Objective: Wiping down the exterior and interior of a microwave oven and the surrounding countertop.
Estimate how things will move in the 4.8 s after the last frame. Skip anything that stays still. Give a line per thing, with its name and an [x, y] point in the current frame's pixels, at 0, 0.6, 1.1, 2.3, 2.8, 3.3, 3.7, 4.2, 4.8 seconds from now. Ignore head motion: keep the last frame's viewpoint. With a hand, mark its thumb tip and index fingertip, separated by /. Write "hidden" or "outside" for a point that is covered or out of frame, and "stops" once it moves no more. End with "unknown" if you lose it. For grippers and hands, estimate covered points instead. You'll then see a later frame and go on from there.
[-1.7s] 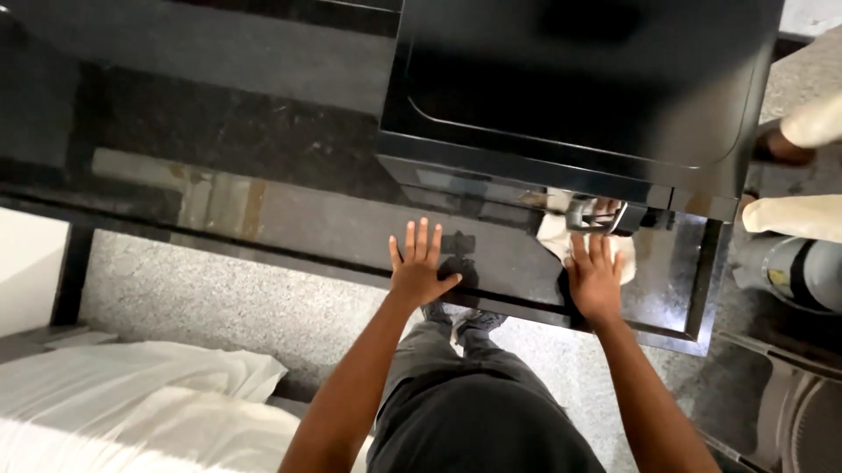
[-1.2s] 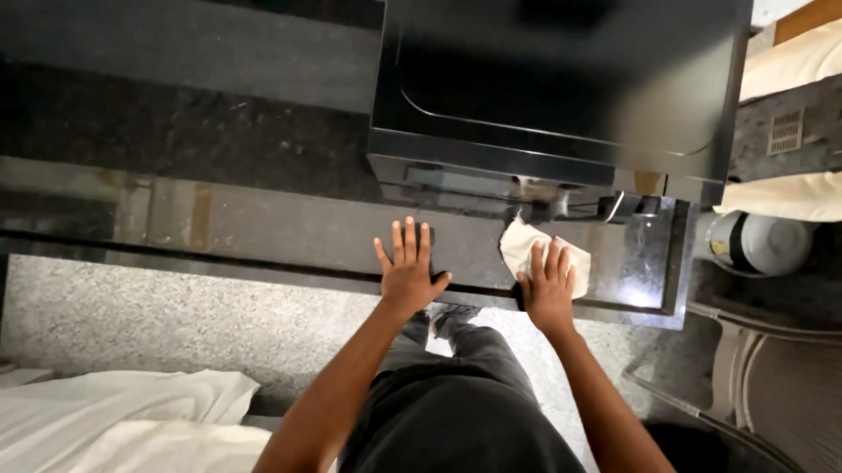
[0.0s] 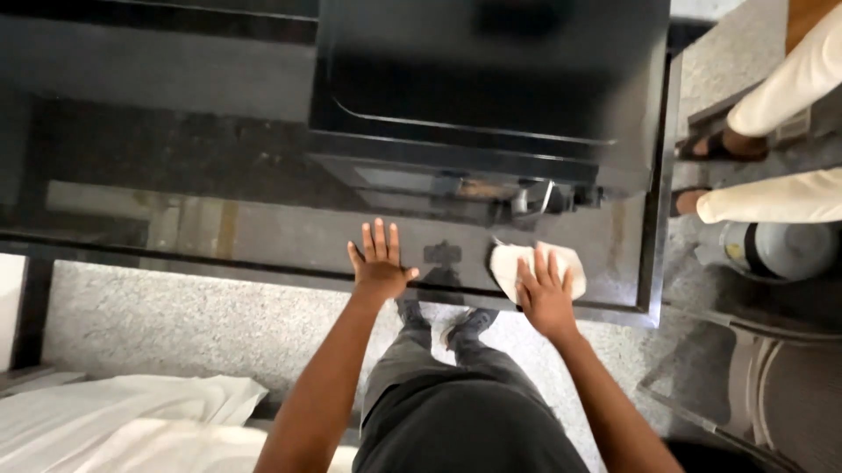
black microwave oven: [489, 72] [489, 72] [489, 72] [489, 72] [489, 72] [489, 72] [489, 72] [489, 72] [463, 64]
white cleaning cloth: [537, 271] [583, 244] [555, 233] [571, 264] [584, 274] [579, 259] [607, 294] [610, 249] [626, 130]
left hand: [416, 267]/[390, 222] [331, 195]/[318, 182] [308, 149]/[299, 142] [462, 278]/[465, 252] [463, 285]/[468, 256] [449, 266]/[458, 239] [467, 265]/[466, 244] [386, 237]/[392, 239] [290, 126]/[290, 115]
right hand: [520, 284]/[520, 257] [599, 236]/[597, 216] [524, 251]/[544, 219] [562, 280]/[556, 245] [566, 289]/[570, 258] [570, 280]/[566, 253] [600, 301]/[596, 287] [601, 270]/[592, 246] [641, 121]/[603, 112]

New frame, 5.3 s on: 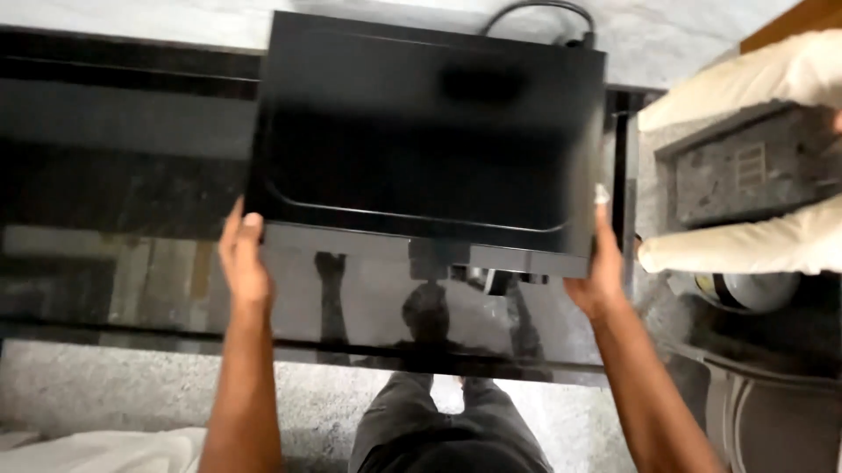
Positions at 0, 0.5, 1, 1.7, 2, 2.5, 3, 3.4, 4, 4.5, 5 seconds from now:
black microwave oven: [429, 145] [393, 147] [391, 168] stops
white cleaning cloth: [601, 196] [546, 195] [554, 318] [563, 311] [556, 327] [559, 345] [556, 347] [550, 349] [568, 339] [562, 332] [563, 320]
left hand: [249, 225]/[244, 203] [217, 219]/[218, 197] [311, 304]/[227, 306] [445, 366]/[423, 329] [441, 359]/[419, 320] [446, 346]/[434, 321] outside/[292, 379] outside/[122, 410] [471, 349]/[472, 318] [478, 345]/[466, 297] [492, 337]/[464, 288]
right hand: [596, 212]/[567, 201] [549, 213]/[516, 212] [557, 353]/[541, 342] [531, 338]/[549, 302] [541, 352]/[563, 316] [559, 355]/[576, 333] [554, 354]/[567, 335] [549, 355]/[563, 336] [541, 354]/[566, 325] [536, 353]/[556, 317] [545, 346]/[545, 311]

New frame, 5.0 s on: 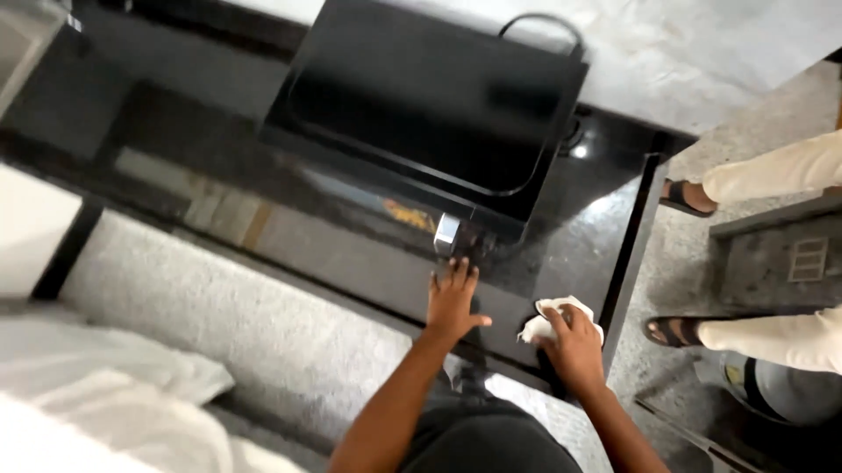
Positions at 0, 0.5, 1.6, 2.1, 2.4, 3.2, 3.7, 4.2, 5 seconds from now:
white cleaning cloth: [559, 321] [554, 296] [553, 306] [555, 305] [557, 301] [538, 303] [543, 283] [578, 285] [557, 295]
left hand: [488, 321]/[474, 266] [486, 327]/[475, 268] [465, 317]/[495, 301] [440, 322]/[450, 284] [513, 349]/[506, 328] [444, 300]/[448, 291] [445, 305]/[442, 278] [445, 296]/[446, 278] [467, 305]/[453, 275]
right hand: [535, 340]/[544, 307] [522, 318]/[541, 276] [536, 317]/[551, 285] [531, 318]/[552, 283] [525, 322]/[552, 279] [526, 326]/[521, 294] [533, 301]/[539, 268] [563, 309]/[575, 278] [554, 308]/[559, 278]

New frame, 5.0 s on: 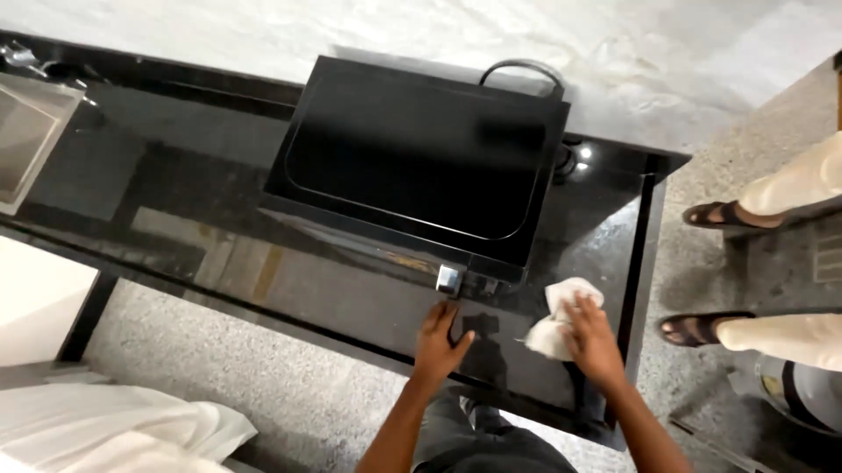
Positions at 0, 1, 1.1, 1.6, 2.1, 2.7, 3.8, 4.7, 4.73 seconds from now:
white cleaning cloth: [563, 315] [545, 291] [537, 294] [549, 281] [571, 283] [575, 258] [575, 253] [618, 211] [617, 209]
left hand: [473, 333]/[458, 303] [471, 323]/[460, 290] [472, 321]/[460, 290] [468, 322]/[457, 290] [475, 323]/[457, 304] [474, 319]/[452, 304] [472, 319]/[451, 306] [467, 334]/[450, 321] [467, 336]/[452, 321]
right hand: [561, 329]/[564, 298] [523, 311]/[535, 275] [524, 311]/[530, 276] [557, 283]/[556, 264] [552, 273]/[555, 251] [551, 272]/[554, 246] [549, 261]/[561, 232] [584, 217]/[601, 191] [584, 212]/[601, 186]

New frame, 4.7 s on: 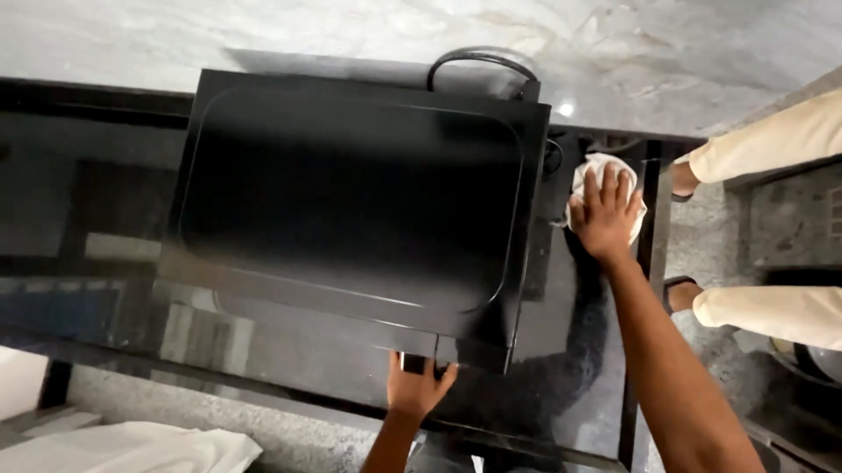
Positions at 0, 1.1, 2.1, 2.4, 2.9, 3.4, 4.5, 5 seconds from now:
white cleaning cloth: [605, 194] [581, 193] [589, 315] [588, 338] [601, 393] [575, 364] [586, 136] [481, 117]
left hand: [454, 362]/[435, 344] [446, 373]/[428, 347] [455, 349]/[430, 326] [457, 346]/[436, 326] [419, 351]/[407, 311] [440, 355]/[436, 326] [225, 247]/[204, 238] [259, 275]/[214, 278]
right hand: [567, 200]/[585, 168] [553, 209]/[559, 178] [565, 332]/[570, 300] [589, 354]/[592, 333] [638, 380]/[648, 372] [561, 399]/[567, 369] [616, 136]/[603, 119] [486, 116]/[502, 82]

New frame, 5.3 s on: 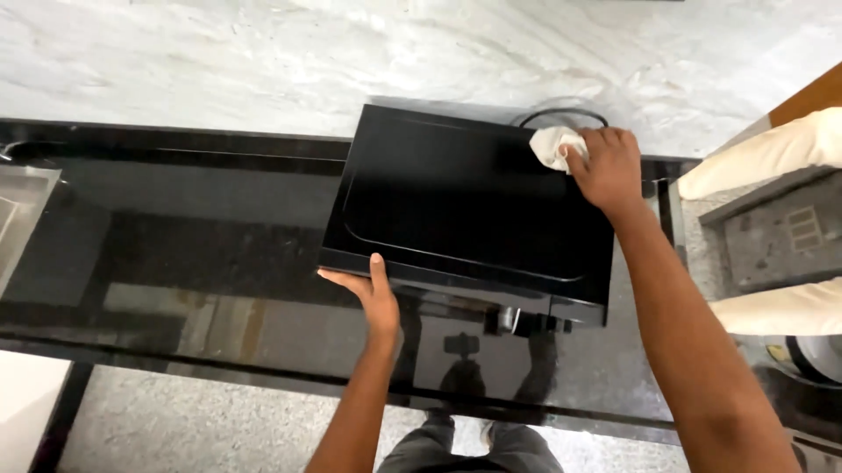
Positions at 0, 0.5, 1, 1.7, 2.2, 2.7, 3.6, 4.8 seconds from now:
black microwave oven: [474, 213] [480, 268] [518, 288] [530, 292] [536, 292] [529, 284] [526, 267] [493, 249]
white cleaning cloth: [558, 148] [598, 221] [650, 263] [663, 294] [666, 335] [632, 366] [623, 342] [471, 299]
left hand: [375, 257]/[323, 268] [374, 255]/[332, 252] [406, 242]/[366, 229] [415, 234]/[381, 217] [439, 203]/[407, 180] [454, 181]/[435, 159] [452, 213]/[446, 206] [466, 280]/[465, 307]
right hand: [567, 149]/[580, 133] [606, 223]/[622, 212] [655, 271]/[675, 272] [671, 302]/[687, 304] [677, 351]/[689, 345] [640, 374]/[656, 365] [638, 354]/[645, 339] [472, 305]/[495, 284]

